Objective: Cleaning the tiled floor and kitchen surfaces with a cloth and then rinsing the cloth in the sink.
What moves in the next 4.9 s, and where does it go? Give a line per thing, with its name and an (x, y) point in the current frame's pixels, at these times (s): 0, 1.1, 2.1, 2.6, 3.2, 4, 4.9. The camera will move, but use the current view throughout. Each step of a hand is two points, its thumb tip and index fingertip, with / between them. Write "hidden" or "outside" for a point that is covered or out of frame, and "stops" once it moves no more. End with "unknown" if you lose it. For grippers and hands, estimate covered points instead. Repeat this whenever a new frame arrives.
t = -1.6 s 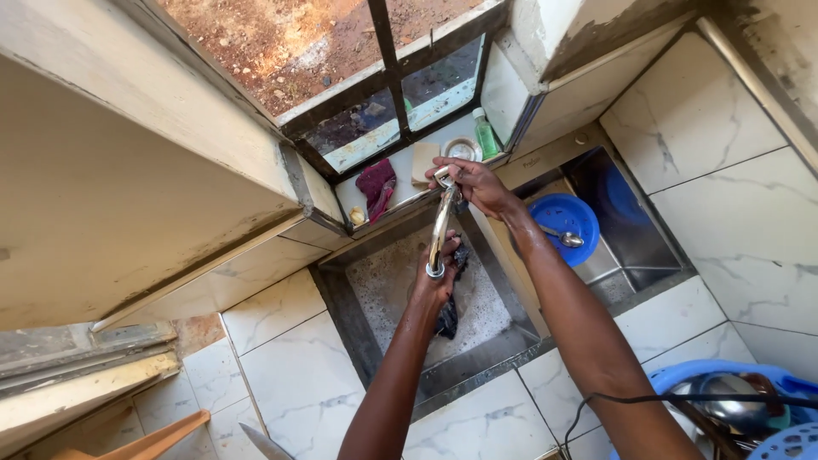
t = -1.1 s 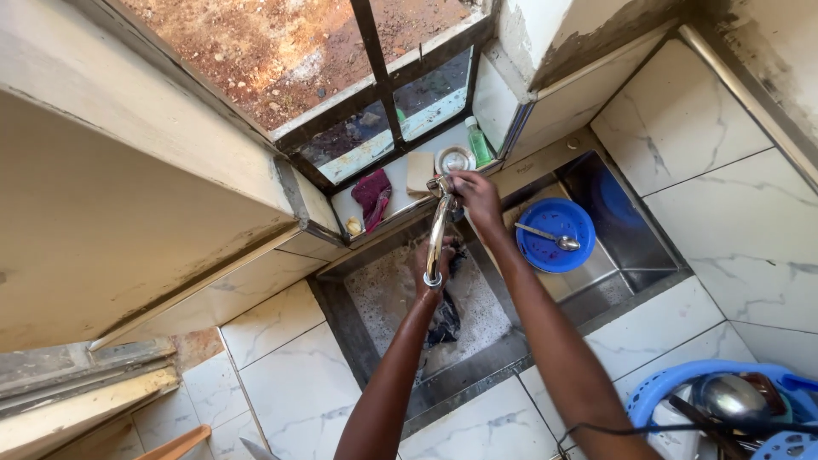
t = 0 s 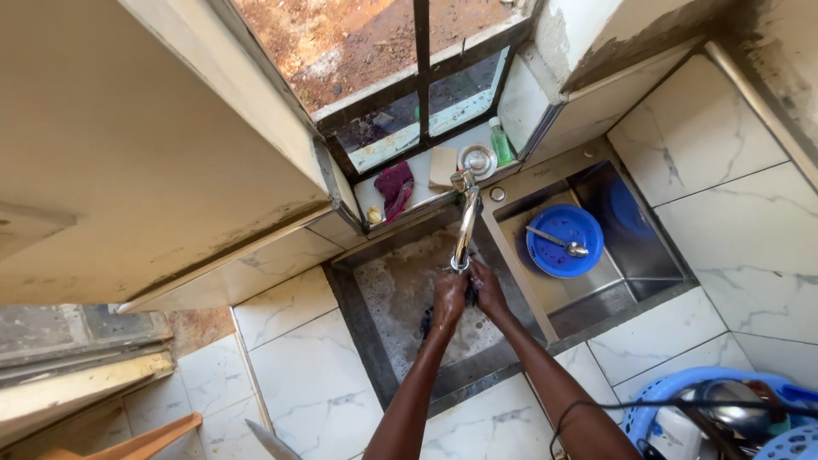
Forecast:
black cleaning cloth: (468, 294) (441, 271) (448, 275) (441, 269) (436, 282) (448, 282) (424, 291)
left hand: (467, 271)/(470, 288) (447, 281)/(432, 274) (465, 300)/(457, 268) (440, 267)/(446, 277) (468, 280)/(449, 265) (455, 259)/(466, 260) (397, 291)/(392, 287)
right hand: (466, 259)/(459, 262) (438, 249)/(455, 262) (443, 253)/(442, 258) (420, 287)/(429, 280) (445, 269)/(440, 272) (438, 276)/(445, 273) (445, 269)/(435, 261)

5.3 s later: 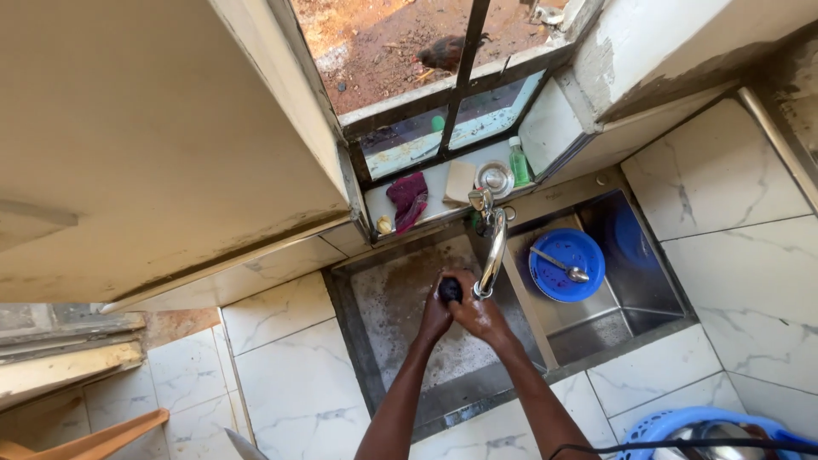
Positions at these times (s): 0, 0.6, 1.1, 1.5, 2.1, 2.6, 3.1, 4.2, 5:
black cleaning cloth: (450, 290) (453, 291) (450, 303) (455, 303) (443, 312) (455, 297) (455, 308) (427, 328) (460, 338)
left hand: (464, 299)/(452, 269) (438, 266)/(464, 272) (448, 254)/(466, 255) (463, 255)/(475, 260) (433, 268)/(440, 276) (493, 179)/(460, 191) (458, 256)/(480, 252) (441, 258)/(444, 266) (464, 193)/(484, 190)
right hand: (450, 306)/(447, 274) (473, 308)/(480, 296) (454, 282)/(435, 296) (453, 299)/(447, 307) (436, 316)/(437, 315) (441, 294)/(434, 292) (467, 283)/(443, 293) (416, 343)/(422, 334) (446, 355)/(450, 344)

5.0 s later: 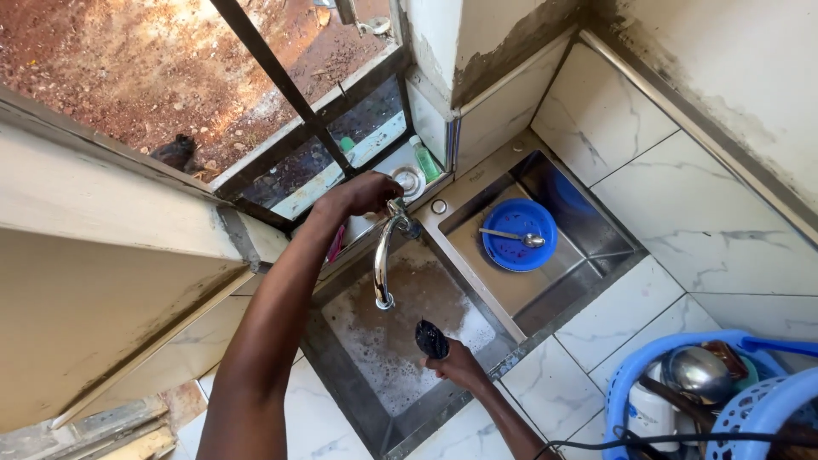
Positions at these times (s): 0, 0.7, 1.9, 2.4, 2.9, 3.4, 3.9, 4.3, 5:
black cleaning cloth: (432, 340) (417, 339) outside outside outside outside hidden hidden hidden
left hand: (384, 205)/(403, 196) (373, 245)/(369, 229) outside outside outside outside unknown
right hand: (421, 360)/(426, 348) (407, 361)/(407, 345) outside outside outside unknown

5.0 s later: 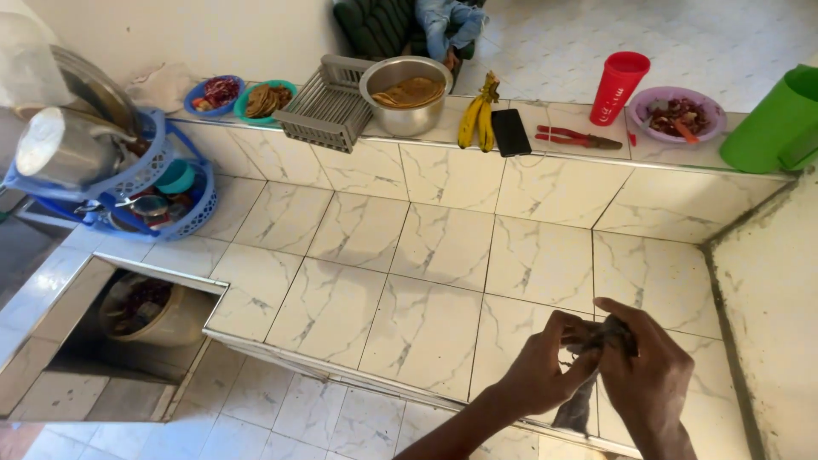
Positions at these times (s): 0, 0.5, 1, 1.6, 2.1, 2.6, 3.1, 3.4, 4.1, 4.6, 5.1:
black cleaning cloth: (592, 358) (589, 335) (663, 365) (650, 333) (680, 298) (625, 325) (624, 287) (619, 286) (619, 264) (622, 279) (453, 249)
left hand: (597, 355)/(588, 331) (574, 344)/(585, 328) (620, 383)/(614, 383) (533, 362)/(522, 336) (473, 355)/(437, 320) (469, 365)/(431, 326) (473, 355)/(436, 321) (478, 352)/(441, 318) (478, 350)/(441, 316) (474, 357)/(439, 321) (468, 359)/(432, 319)
right hand: (627, 333)/(602, 305) (592, 356)/(592, 311) (695, 333)/(688, 334) (656, 358)/(657, 344) (653, 277)/(686, 269) (605, 324)/(608, 304) (606, 276)/(608, 275) (602, 276)/(602, 277) (606, 252)/(610, 258) (597, 265)/(619, 258) (440, 258)/(438, 238)

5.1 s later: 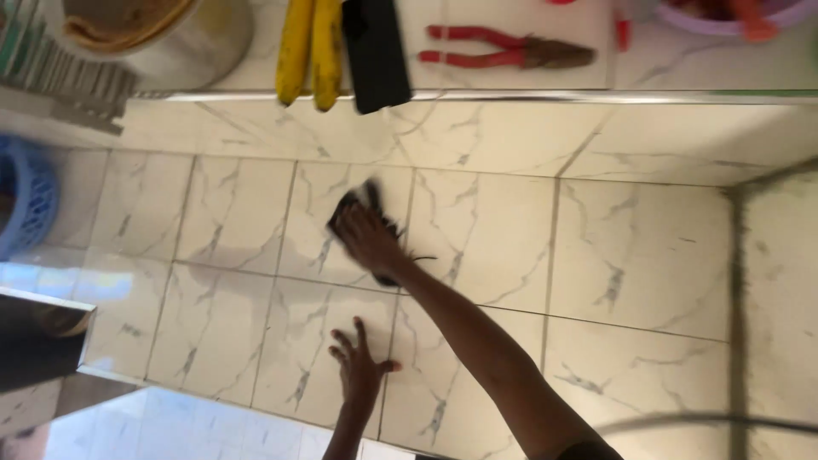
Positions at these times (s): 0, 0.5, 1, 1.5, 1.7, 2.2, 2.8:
black cleaning cloth: (366, 230) (706, 340) (481, 358) (375, 361) (288, 352) (360, 366) (394, 341)
left hand: (403, 364)/(355, 320) (410, 360)/(364, 318) (314, 350)/(294, 315) (233, 358)/(229, 352) (219, 371)/(224, 353) (183, 393)/(217, 355) (184, 361)/(153, 341)
right hand: (349, 247)/(341, 220) (653, 330)/(690, 302) (473, 385)/(461, 351) (332, 369)/(359, 346) (272, 377)/(279, 341) (323, 384)/(349, 353) (360, 328)/(408, 314)

